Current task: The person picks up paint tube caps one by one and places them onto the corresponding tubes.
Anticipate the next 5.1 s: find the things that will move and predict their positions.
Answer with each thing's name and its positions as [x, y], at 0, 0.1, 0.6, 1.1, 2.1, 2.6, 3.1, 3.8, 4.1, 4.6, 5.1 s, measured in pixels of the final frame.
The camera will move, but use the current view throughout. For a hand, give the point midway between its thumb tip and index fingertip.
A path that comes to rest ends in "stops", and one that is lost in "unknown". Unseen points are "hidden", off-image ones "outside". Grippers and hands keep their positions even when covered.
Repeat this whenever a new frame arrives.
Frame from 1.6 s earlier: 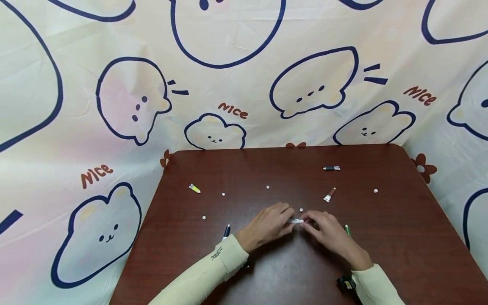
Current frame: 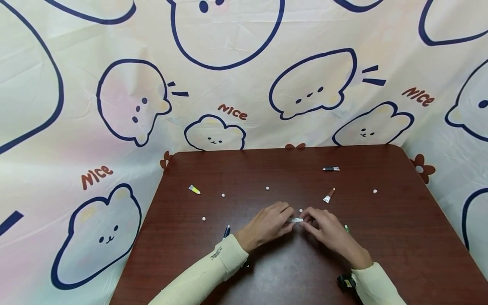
white paint tube: [294, 220] [294, 220] [294, 219] [294, 218] [294, 217] [290, 215] [278, 209] [264, 207] [261, 206] [259, 205] [257, 206]
small white cap: [301, 219] [301, 219] [300, 218] [301, 218] [299, 217] [296, 214] [283, 208] [268, 206] [265, 204] stops
left hand: [288, 221] [288, 220] [288, 219] [288, 219] [287, 218] [283, 215] [271, 210] [257, 207] [254, 206] [250, 203] [235, 196]
right hand: [296, 223] [296, 222] [294, 221] [295, 221] [294, 219] [300, 211] [307, 207] [315, 204] [317, 202] [321, 199] [327, 197]

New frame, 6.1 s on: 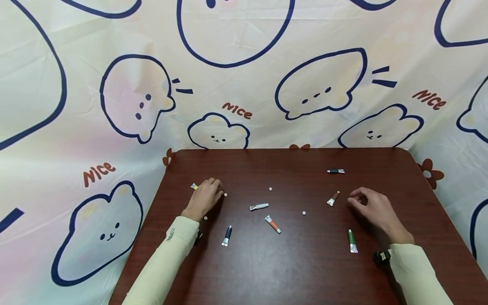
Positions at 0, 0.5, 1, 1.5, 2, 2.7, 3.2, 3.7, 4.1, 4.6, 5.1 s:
yellow paint tube: [195, 186] [197, 188] [199, 189] [201, 190] [201, 190] [202, 189] [210, 188] [217, 189] [221, 189] [225, 190] [228, 191]
left hand: [216, 191] [203, 188] [196, 189] [194, 189] [194, 191] [196, 190] [205, 189] [213, 190] [218, 191] [221, 193] [223, 193]
right hand: [345, 199] [342, 198] [345, 197] [353, 196] [360, 196] [372, 196] [376, 194] [376, 197] [375, 197] [372, 196] [368, 195]

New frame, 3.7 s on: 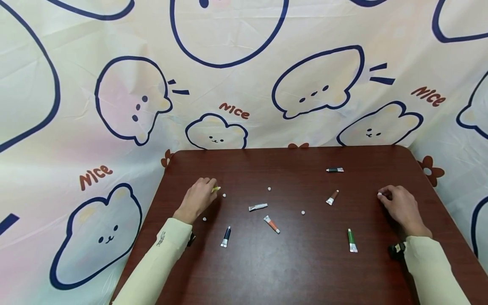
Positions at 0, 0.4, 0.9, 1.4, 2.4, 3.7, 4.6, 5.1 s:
yellow paint tube: [215, 190] [219, 190] [223, 191] [226, 192] [235, 194] [243, 196] [250, 198] [251, 200]
small white cap: [380, 194] [378, 193] [376, 193] [372, 192] [364, 194] [355, 195] [345, 197] [336, 200]
left hand: [211, 191] [216, 192] [219, 193] [221, 194] [230, 195] [238, 197] [244, 200] [246, 201]
right hand: [375, 195] [374, 196] [371, 195] [367, 194] [358, 196] [350, 195] [339, 198] [330, 202]

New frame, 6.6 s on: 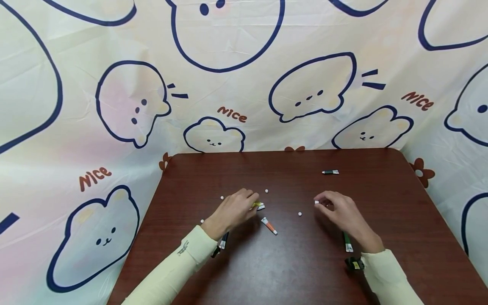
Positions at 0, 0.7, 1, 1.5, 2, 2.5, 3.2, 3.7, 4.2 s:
yellow paint tube: [257, 204] [260, 206] [261, 207] [264, 208] [267, 209] [270, 211] [272, 213] stops
small white cap: [316, 202] [308, 204] [306, 206] [302, 207] [299, 208] [296, 209] [291, 211] [289, 212] [285, 214]
left hand: [251, 205] [254, 207] [255, 208] [258, 210] [260, 211] [264, 211] [266, 213] [268, 215] [269, 216]
right hand: [311, 204] [303, 206] [300, 207] [296, 208] [293, 210] [290, 210] [286, 212] [283, 214] [278, 216]

